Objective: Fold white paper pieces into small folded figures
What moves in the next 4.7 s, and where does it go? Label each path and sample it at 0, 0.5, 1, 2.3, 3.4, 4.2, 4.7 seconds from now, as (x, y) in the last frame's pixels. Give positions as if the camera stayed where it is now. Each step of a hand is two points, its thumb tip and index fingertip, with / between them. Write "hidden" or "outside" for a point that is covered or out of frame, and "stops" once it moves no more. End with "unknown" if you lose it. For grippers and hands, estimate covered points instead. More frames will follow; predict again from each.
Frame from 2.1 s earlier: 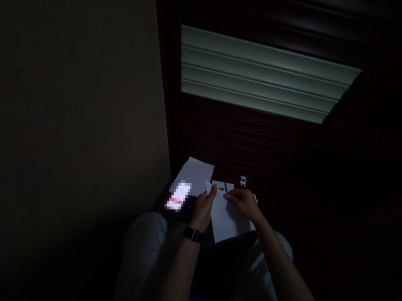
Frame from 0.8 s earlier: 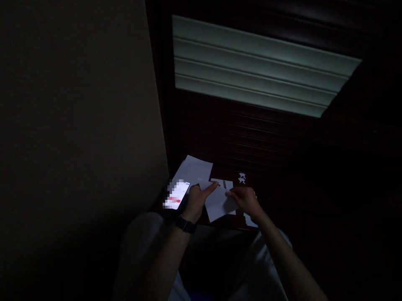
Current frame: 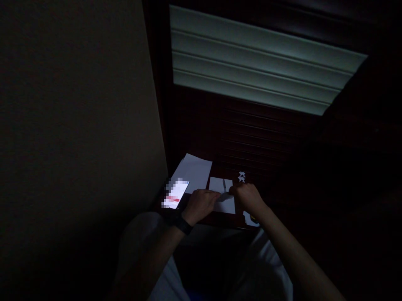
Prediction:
white folded paper sheet: (223, 197) (223, 197) (220, 197) (214, 189) (217, 206) (215, 195) (215, 196)
left hand: (219, 197)/(222, 200) (202, 198)/(205, 200) (213, 198)/(217, 200) (204, 194)/(205, 194) (203, 197)/(203, 202) (208, 202)/(209, 203) (216, 210)/(215, 213)
right hand: (237, 194)/(234, 195) (244, 193)/(242, 194) (232, 194)/(231, 196) (241, 190)/(240, 187) unknown

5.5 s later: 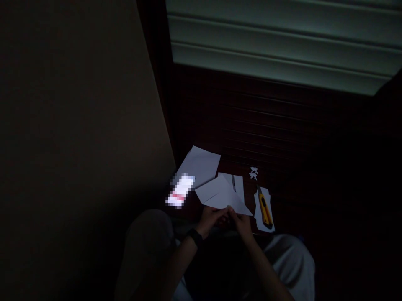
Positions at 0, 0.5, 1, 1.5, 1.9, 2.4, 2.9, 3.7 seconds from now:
white folded paper sheet: (221, 195) (221, 196) (221, 197) (224, 196) (229, 195) (218, 194) (212, 192) (209, 192)
left hand: (227, 209)/(228, 215) (222, 212)/(223, 214) (215, 211)/(214, 209) (210, 207)/(209, 211) (210, 208)/(211, 210) (223, 206)/(227, 215) (215, 204)/(218, 210) (211, 203)/(214, 209)
right hand: (230, 210)/(228, 219) (230, 210)/(229, 221) (231, 210)/(228, 219) (236, 208)/(234, 218) (238, 206)/(235, 216) (234, 211)/(231, 217) (236, 213)/(234, 218) (238, 213)/(235, 217)

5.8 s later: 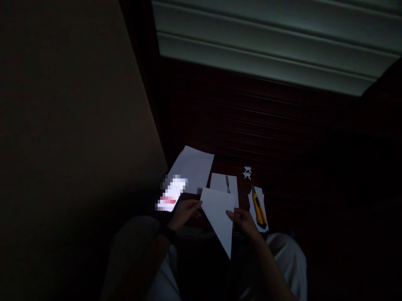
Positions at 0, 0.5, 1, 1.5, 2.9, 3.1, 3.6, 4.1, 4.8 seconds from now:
white folded paper sheet: (220, 215) (218, 215) (217, 217) (219, 224) (224, 233) (224, 232) (222, 223) (221, 215) (222, 211)
left hand: (201, 202)/(203, 205) (205, 207)/(206, 208) (207, 211)/(206, 213) (207, 212)/(207, 216) (202, 218)/(208, 216) (201, 215)/(208, 212) (200, 199)/(206, 199) (217, 202)/(218, 203) (223, 210)/(219, 213)
right hand: (232, 213)/(229, 216) (232, 213)/(229, 218) (230, 215)/(227, 216) (229, 219)/(228, 219) (230, 221)/(226, 215) (231, 220)/(226, 215) (231, 217)/(228, 214) (233, 216)/(228, 209) (239, 215)/(234, 207)

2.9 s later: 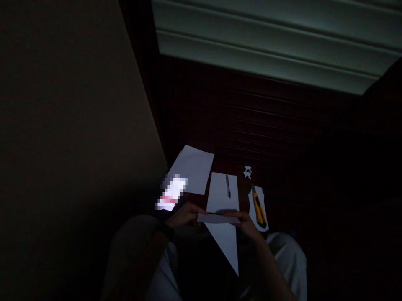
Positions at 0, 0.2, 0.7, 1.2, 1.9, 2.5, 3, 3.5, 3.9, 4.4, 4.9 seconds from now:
white folded paper sheet: (224, 232) (224, 231) (222, 222) (221, 214) (222, 210) (225, 229) (226, 220) (226, 220) (225, 223) (221, 230) (221, 230)
left hand: (202, 217)/(208, 215) (201, 215)/(208, 211) (200, 199)/(205, 198) (217, 202)/(218, 202) (223, 210)/(219, 212) (231, 225)/(229, 226) (229, 216)/(227, 220) (228, 216)/(224, 221) (229, 216)/(228, 219) stops
right hand: (230, 220)/(226, 215) (231, 219)/(226, 215) (231, 216)/(227, 213) (233, 215)/(228, 209) (239, 214)/(234, 206) (240, 221)/(235, 212) (240, 215)/(236, 210) (240, 214)/(236, 211) (240, 212)/(236, 211) (235, 211)/(233, 217) (235, 211)/(232, 216)

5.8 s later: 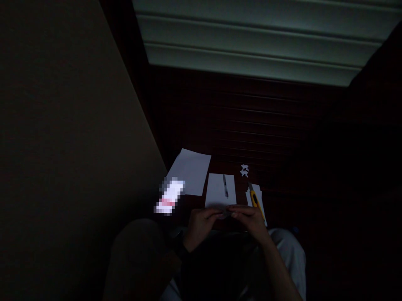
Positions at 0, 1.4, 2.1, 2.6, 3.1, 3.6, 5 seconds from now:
white folded paper sheet: (226, 214) (215, 229) (221, 216) (221, 223) (217, 232) (216, 230) (220, 231)
right hand: (233, 214)/(230, 209) (227, 209)/(225, 212) (232, 220)/(225, 216) (231, 220)/(228, 222) (232, 210)/(229, 215) (227, 212)/(227, 219) (232, 215)/(227, 215)

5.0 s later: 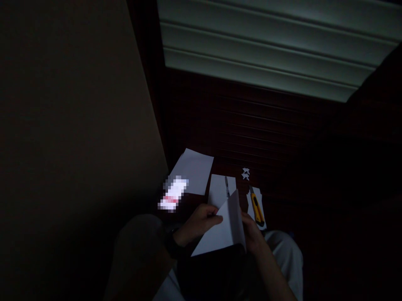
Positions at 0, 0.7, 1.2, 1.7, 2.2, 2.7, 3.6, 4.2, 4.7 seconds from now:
white folded paper sheet: (225, 227) (223, 234) (220, 236) (218, 223) (218, 221) (220, 217) (215, 217) (212, 208) (212, 188)
left hand: (223, 218)/(221, 222) (229, 219)/(227, 228) (228, 216)/(225, 227) (223, 202)/(224, 201) (222, 200)/(224, 200) unknown
right hand: (236, 213)/(231, 213) (234, 216)/(230, 219) (231, 215)/(227, 223) (228, 211)/(229, 222) (229, 214)/(230, 225) (232, 212)/(233, 224) (228, 216)/(232, 228) (223, 209)/(224, 219) (222, 189)/(224, 197)

